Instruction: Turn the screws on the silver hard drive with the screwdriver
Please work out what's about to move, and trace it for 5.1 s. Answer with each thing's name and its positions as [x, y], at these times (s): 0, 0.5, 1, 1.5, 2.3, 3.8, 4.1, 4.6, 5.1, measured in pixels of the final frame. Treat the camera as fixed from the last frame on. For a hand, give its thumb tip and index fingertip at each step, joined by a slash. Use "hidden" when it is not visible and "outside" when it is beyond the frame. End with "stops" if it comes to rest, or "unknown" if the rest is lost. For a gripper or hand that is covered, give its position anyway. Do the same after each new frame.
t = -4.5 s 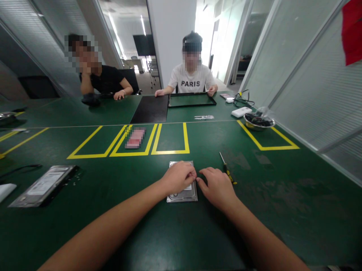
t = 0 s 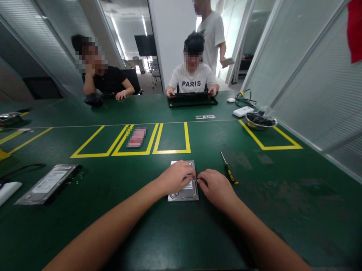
yellow and black screwdriver: [228, 169] [228, 169] [228, 169] [228, 169] [226, 164] [208, 165] [207, 165] [205, 165] [196, 162]
left hand: [191, 177]/[194, 178] [193, 180]/[193, 181] [192, 183]/[193, 183] [193, 189]/[194, 184] [195, 201]/[196, 182] stops
right hand: [200, 179]/[199, 182] [200, 179]/[200, 181] [200, 180]/[200, 182] [202, 179]/[202, 180] [222, 170]/[224, 164] [215, 159]/[215, 154] [213, 160]/[214, 154] [208, 163]/[209, 155] [197, 167]/[194, 153]

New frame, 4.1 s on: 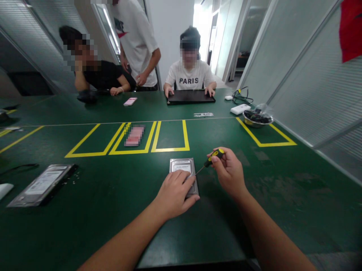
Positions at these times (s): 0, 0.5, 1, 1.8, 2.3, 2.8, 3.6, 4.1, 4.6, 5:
yellow and black screwdriver: [208, 162] [206, 162] [197, 160] [195, 157] [194, 157] [194, 158] [193, 159] [194, 157] [194, 159] [193, 161]
right hand: [214, 157]/[214, 152] [209, 160]/[209, 152] [198, 164]/[195, 151] [195, 151]/[195, 149] [197, 153]/[194, 155] [196, 155]/[192, 155] [195, 154]/[192, 157] [199, 152]/[195, 151] [196, 152]/[194, 154] [197, 155]/[195, 157]

